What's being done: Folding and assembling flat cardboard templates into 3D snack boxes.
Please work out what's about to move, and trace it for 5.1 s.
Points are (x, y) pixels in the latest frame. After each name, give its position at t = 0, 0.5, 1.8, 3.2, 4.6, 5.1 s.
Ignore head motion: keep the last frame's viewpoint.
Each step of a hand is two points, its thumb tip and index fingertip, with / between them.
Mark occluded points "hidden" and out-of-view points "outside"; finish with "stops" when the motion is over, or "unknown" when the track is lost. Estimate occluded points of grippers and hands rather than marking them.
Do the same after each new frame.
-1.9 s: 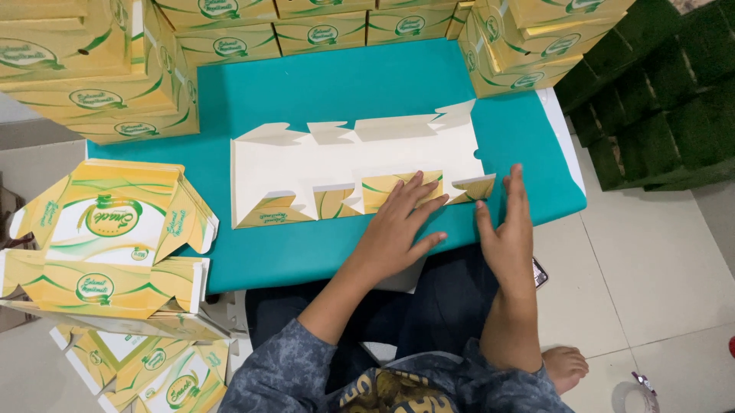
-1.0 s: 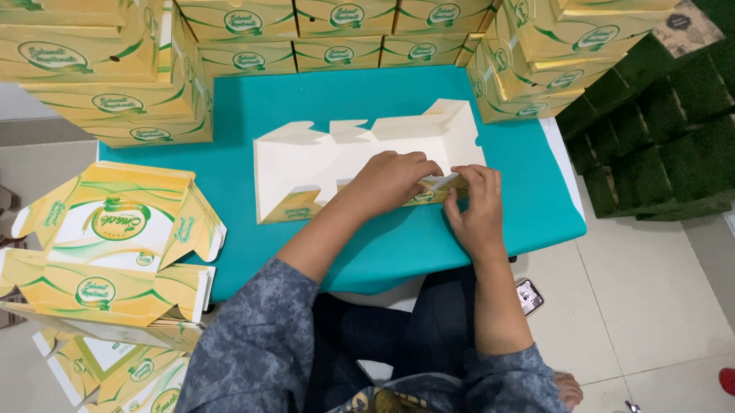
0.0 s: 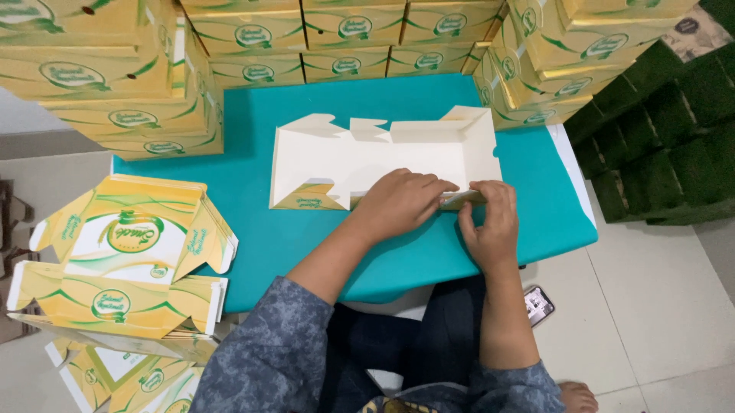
yellow cardboard snack box: (387, 161) (382, 163) (379, 164) (397, 152) (433, 157) (395, 162)
left hand: (443, 198)/(450, 187) (443, 200)/(447, 187) (366, 214)/(343, 189) (406, 194)/(407, 197) (411, 199)/(427, 190) (372, 184)/(364, 169)
right hand: (470, 200)/(472, 184) (460, 201)/(455, 184) (443, 199)/(446, 197) (444, 197)/(444, 194) (455, 201)/(455, 181) (448, 200)/(446, 180)

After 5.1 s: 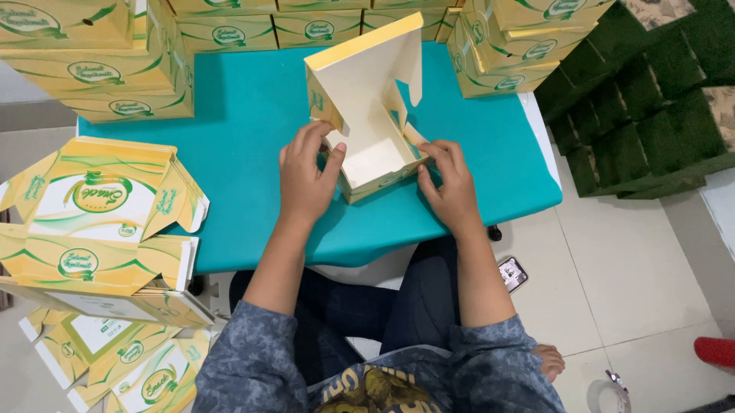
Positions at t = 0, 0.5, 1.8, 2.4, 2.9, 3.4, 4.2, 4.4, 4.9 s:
yellow cardboard snack box: (367, 124) (331, 108) (367, 104) (367, 104) (365, 104) (366, 103) (358, 110) (350, 99) (365, 100)
left hand: (344, 144)/(337, 130) (372, 177)/(344, 129) (347, 163)/(351, 146) (345, 161)/(348, 147) (339, 154)/(331, 151) (355, 154)/(350, 147) (258, 107)/(260, 97) (282, 102)/(276, 74) (319, 92)/(307, 58)
right hand: (422, 164)/(419, 143) (380, 167)/(358, 142) (387, 135)/(387, 128) (379, 148)/(362, 131) (382, 149)/(363, 136) (382, 148)/(365, 137) (402, 138)/(385, 143) (418, 126)/(400, 121) (397, 72)/(407, 39)

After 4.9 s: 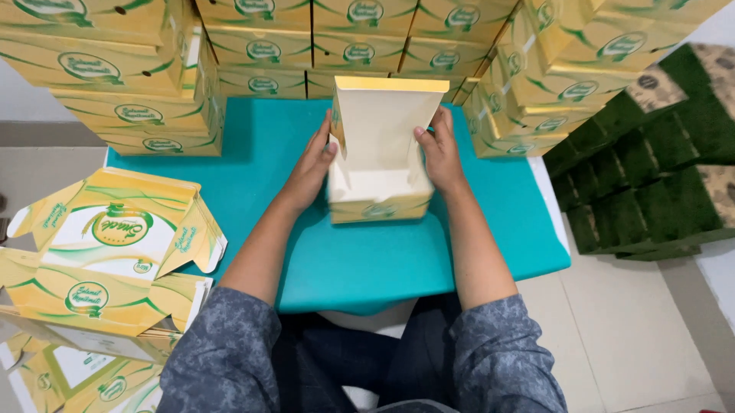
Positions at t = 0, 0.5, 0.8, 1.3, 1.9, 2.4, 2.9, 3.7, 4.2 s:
yellow cardboard snack box: (381, 155) (370, 154) (367, 151) (367, 156) (369, 158) (367, 149) (366, 137) (368, 129) (368, 126)
left hand: (340, 147)/(329, 113) (332, 143)/(319, 104) (323, 138)/(316, 107) (320, 143)/(314, 111) (319, 149)/(315, 109) (314, 159)/(322, 117) (320, 142)/(322, 128) (326, 145)/(324, 141) (323, 150)/(323, 143)
right hand: (413, 131)/(424, 102) (417, 145)/(424, 113) (411, 144)/(420, 110) (411, 158)/(414, 117) (409, 154)/(415, 111) (402, 158)/(406, 120) (405, 155)/(407, 117) (410, 150)/(412, 148) (404, 153)/(412, 152)

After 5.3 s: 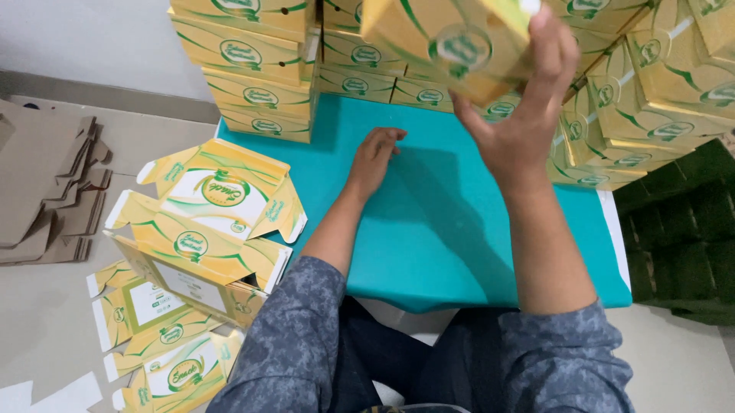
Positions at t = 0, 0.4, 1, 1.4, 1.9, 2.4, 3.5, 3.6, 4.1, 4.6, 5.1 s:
flat yellow snack box template: (197, 235) (197, 235) (197, 235) (197, 235) (197, 235) (197, 235) (198, 236) (197, 240) (177, 249) (150, 337) (534, 170)
left hand: (391, 133)/(403, 134) (384, 132)/(397, 137) (392, 134)/(403, 142) (406, 161)/(402, 154) (159, 289)/(149, 281) (160, 296)/(182, 292) (121, 335)/(131, 327) (129, 331)/(128, 327) (65, 357)/(72, 342) (23, 384)/(25, 339) (582, 315)/(601, 313)
right hand: (452, 81)/(538, 24) outside unknown

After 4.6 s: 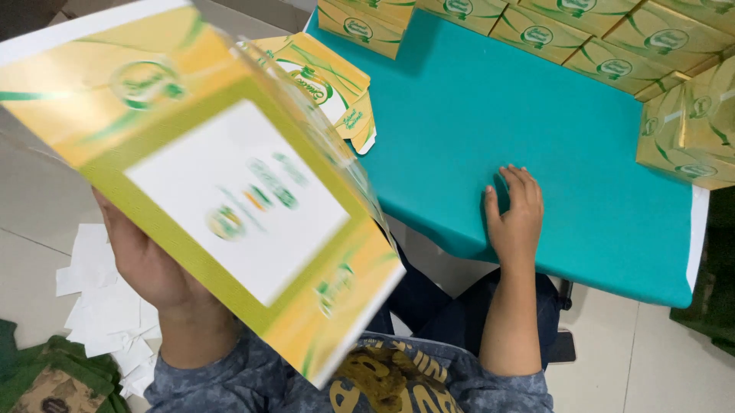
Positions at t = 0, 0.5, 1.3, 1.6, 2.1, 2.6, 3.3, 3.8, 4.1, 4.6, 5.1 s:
flat yellow snack box template: (241, 172) (643, 131) (532, 154) (539, 156) (544, 160) (539, 148) (552, 158) (521, 159) (522, 165) (532, 165) (522, 162)
left hand: (120, 197)/(126, 158) (646, 294)/(672, 295) (572, 291)/(597, 279) (499, 281)/(510, 216) (477, 271)/(504, 214) (463, 233)/(458, 178) (484, 201)/(487, 198) (508, 207)/(511, 168) (500, 208)/(503, 175) (466, 189)/(473, 160) (469, 186)/(474, 157)
right hand: (491, 190)/(504, 173) (564, 199)/(574, 181) (580, 248)/(583, 247) (535, 229)/(550, 208) (493, 243)/(514, 209) (523, 244)/(539, 216) (561, 235)/(560, 225) (550, 153)/(541, 141) (506, 187)/(531, 167) (465, 228)/(503, 200) (541, 232)/(580, 223)

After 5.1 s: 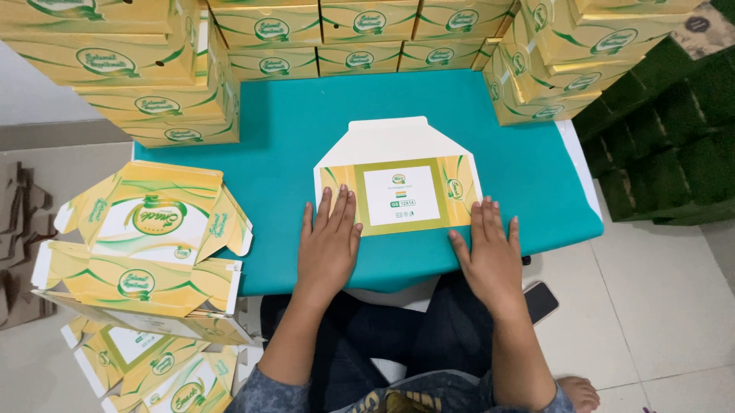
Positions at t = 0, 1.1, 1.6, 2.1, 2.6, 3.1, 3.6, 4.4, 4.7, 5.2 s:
flat yellow snack box template: (396, 181) (401, 183) (397, 193) (402, 191) (424, 188) (410, 187) (409, 184) stops
left hand: (361, 224)/(354, 194) (374, 232)/(325, 187) (342, 230)/(313, 202) (358, 240)/(296, 201) (358, 229)/(336, 195) (417, 268)/(398, 218) (417, 290)/(409, 227) (376, 291)/(358, 230) (368, 294)/(361, 235) (372, 296)/(362, 233)
right hand: (444, 236)/(474, 208) (434, 230)/(483, 181) (451, 247)/(514, 185) (476, 219)/(502, 192) (498, 213)/(546, 195) (413, 235)/(405, 211) (449, 244)/(464, 213) (432, 247)/(456, 218) (360, 270)/(362, 236) (492, 177)/(503, 166)

